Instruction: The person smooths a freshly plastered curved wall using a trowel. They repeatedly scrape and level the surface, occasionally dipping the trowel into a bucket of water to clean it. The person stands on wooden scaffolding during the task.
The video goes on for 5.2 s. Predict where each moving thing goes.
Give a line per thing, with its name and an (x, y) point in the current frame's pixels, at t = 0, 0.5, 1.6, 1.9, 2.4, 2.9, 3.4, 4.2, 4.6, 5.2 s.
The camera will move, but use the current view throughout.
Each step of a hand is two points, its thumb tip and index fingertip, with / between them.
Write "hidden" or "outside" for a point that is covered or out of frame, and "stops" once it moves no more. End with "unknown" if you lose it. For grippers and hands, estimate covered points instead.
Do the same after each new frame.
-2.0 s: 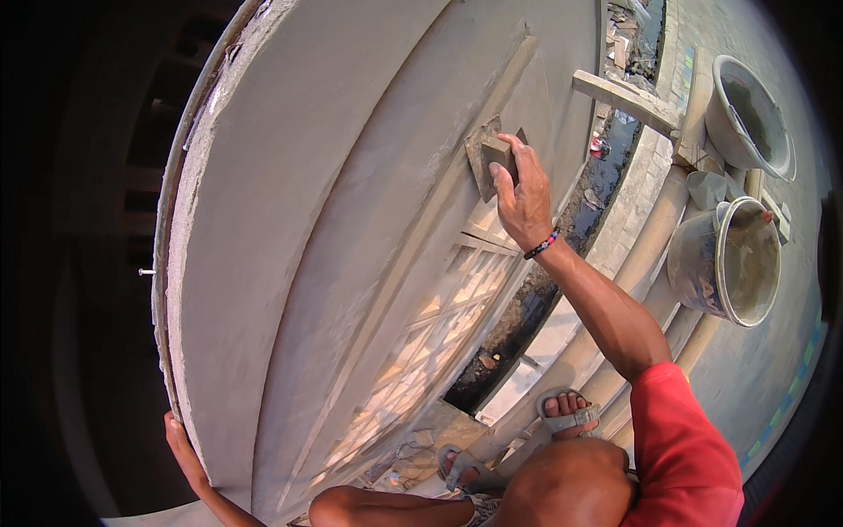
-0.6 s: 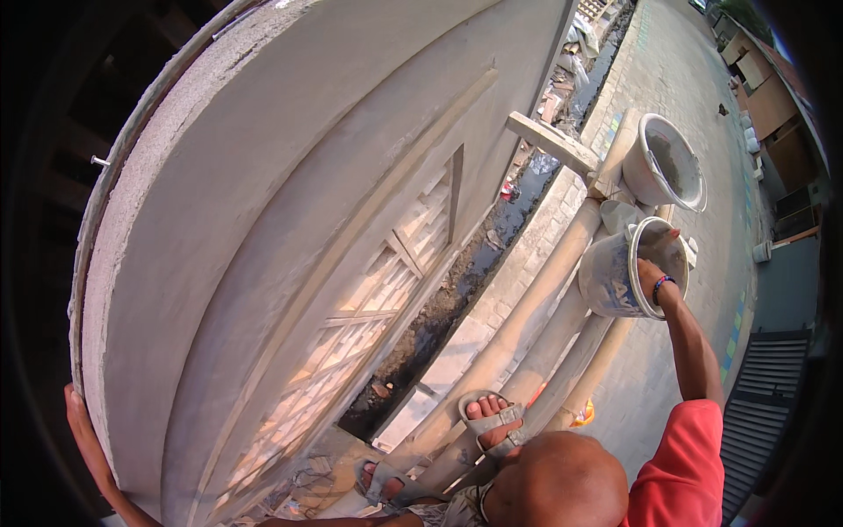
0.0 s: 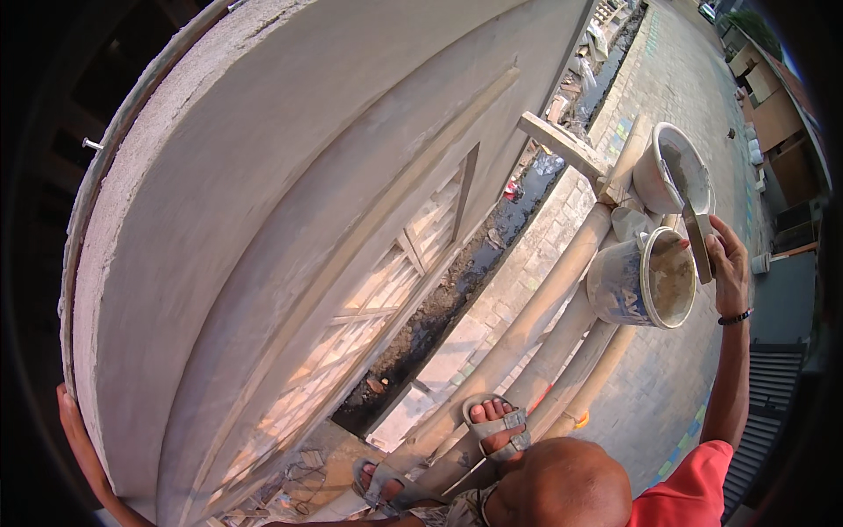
small rectangular plastering trowel: (697, 241) (543, 80) (533, 123) (516, 87) (493, 114) (458, 154) (422, 217) (401, 242) (478, 140) (420, 187)
right hand: (707, 236)/(702, 223) (555, 79)/(554, 64) (529, 124)/(537, 107) (520, 93)/(526, 78) (497, 123)/(505, 105) (466, 163)/(475, 141) (434, 220)/(440, 191) (418, 249)/(420, 219) (494, 143)/(495, 118) (438, 190)/(438, 164)

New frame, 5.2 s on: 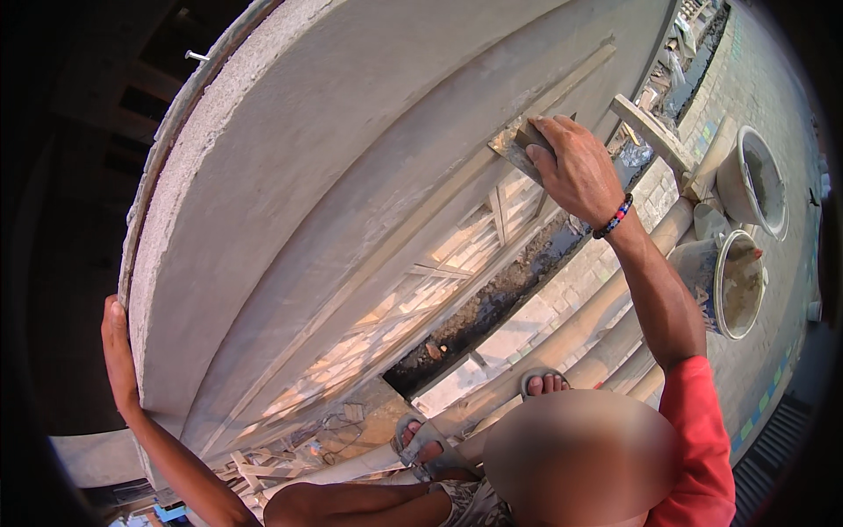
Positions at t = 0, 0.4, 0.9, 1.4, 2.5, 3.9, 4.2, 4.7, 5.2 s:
small rectangular plastering trowel: (522, 145) (402, 269) (496, 167) (483, 181) (435, 223) (393, 265) (411, 307) (423, 246) (556, 132)
left hand: (114, 302)/(129, 308) (115, 300)/(130, 307) (117, 299)/(132, 305) (114, 297)/(128, 304) (113, 296)/(129, 309) (117, 287)/(133, 304) (117, 286)/(136, 301) (112, 291)/(123, 290) (110, 297)/(126, 302)
right hand: (539, 150)/(539, 125) (435, 271)/(431, 239) (506, 179)/(518, 155) (489, 201)/(496, 171) (456, 231)/(453, 199) (411, 291)/(399, 256) (445, 316)/(414, 296) (455, 223)/(423, 215) (572, 121)/(547, 105)

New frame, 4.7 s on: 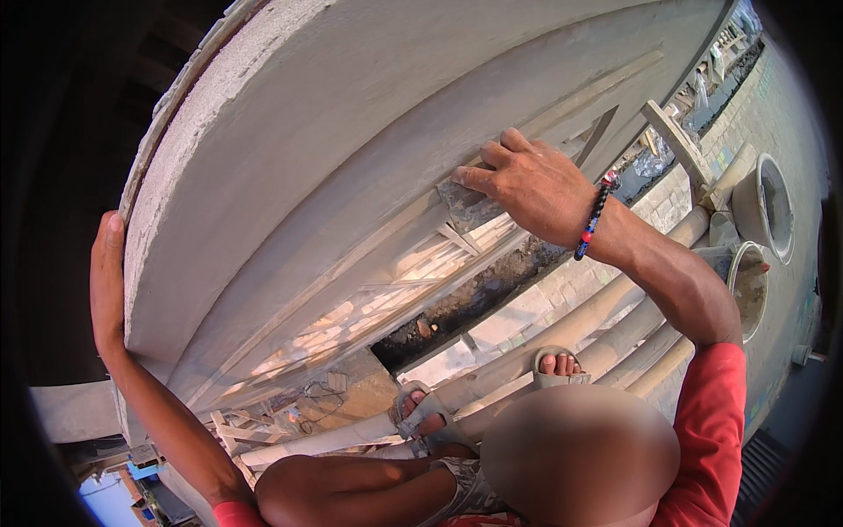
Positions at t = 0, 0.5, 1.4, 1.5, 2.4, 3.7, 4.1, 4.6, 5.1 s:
small rectangular plastering trowel: (466, 200) (604, 114) (649, 74) (619, 75) (487, 196) (394, 273) (394, 289) (589, 113) (604, 159)
left hand: (111, 215)/(123, 220) (108, 221)/(124, 232) (107, 226)/(126, 239) (99, 231)/(118, 244) (101, 237)/(112, 239) (104, 223)/(121, 234) (106, 219)/(122, 230) (105, 225)/(124, 236) (107, 230)/(125, 238)
right hand: (502, 182)/(469, 169) (620, 107)/(598, 88) (658, 72)/(645, 53) (632, 94)/(629, 71) (500, 206)/(509, 181) (405, 281)/(414, 251) (408, 296)/(414, 270) (582, 124)/(590, 114) (613, 161)/(605, 144)

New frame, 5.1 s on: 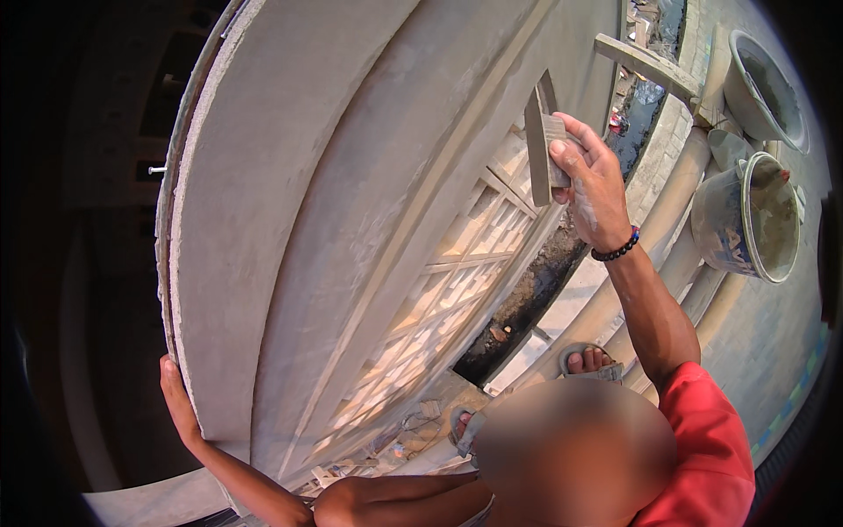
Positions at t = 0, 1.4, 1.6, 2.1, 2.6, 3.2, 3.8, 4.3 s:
small rectangular plastering trowel: (543, 148) (383, 289) (383, 333) (409, 254) (472, 261) (754, 220) (773, 206) (756, 160)
right hand: (548, 148)/(543, 127) (389, 288)/(395, 262) (390, 321)/(384, 299) (410, 255)/(418, 219) (509, 253)/(469, 244) (762, 224)/(757, 215) (784, 221)/(776, 203) (779, 167)/(762, 135)

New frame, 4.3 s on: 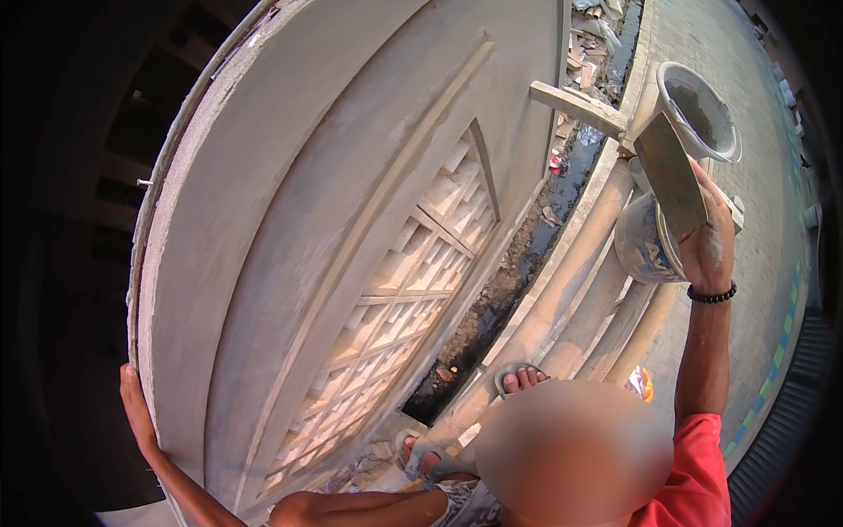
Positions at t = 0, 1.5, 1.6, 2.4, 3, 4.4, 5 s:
small rectangular plastering trowel: (670, 175) (486, 69) (482, 73) (501, 62) (424, 164) (351, 346) (368, 248)
right hand: (694, 176)/(677, 152) (497, 62)/(493, 57) (494, 67)/(490, 61) (513, 57)/(503, 50) (434, 159)/(437, 146) (361, 346)/(356, 315) (380, 263)/(374, 232)

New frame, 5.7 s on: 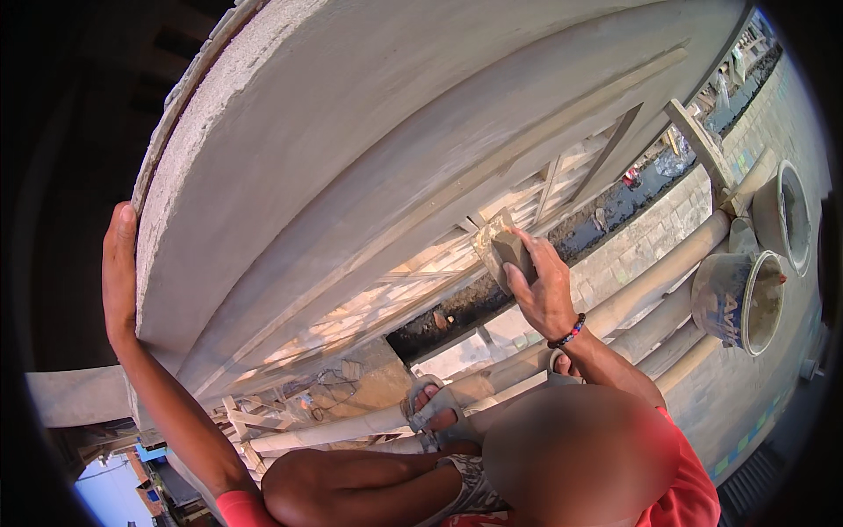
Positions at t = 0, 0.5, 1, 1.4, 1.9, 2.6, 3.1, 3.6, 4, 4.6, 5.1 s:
small rectangular plastering trowel: (504, 250) (535, 167) (375, 292) (540, 162) (514, 166) (573, 122) (583, 124) (612, 101) (637, 122) (646, 136) (520, 219)
left hand: (123, 200)/(140, 221) (116, 198)/(129, 219) (124, 202)/(135, 223) (120, 210)/(121, 206) (120, 203)/(137, 216) (114, 210)/(128, 218) (119, 209)/(141, 219) (116, 211)/(134, 222) (113, 219)/(125, 229) (111, 221)/(125, 224) (115, 221)/(132, 213)
right hand: (513, 268)/(516, 229) (554, 185)/(551, 143) (415, 307)/(390, 258) (535, 177)/(554, 142) (505, 194)/(525, 153) (571, 140)/(582, 113) (584, 134)/(594, 112) (616, 104)/(621, 91) (643, 119)/(638, 113) (654, 127)/(648, 133) (531, 211)/(518, 205)

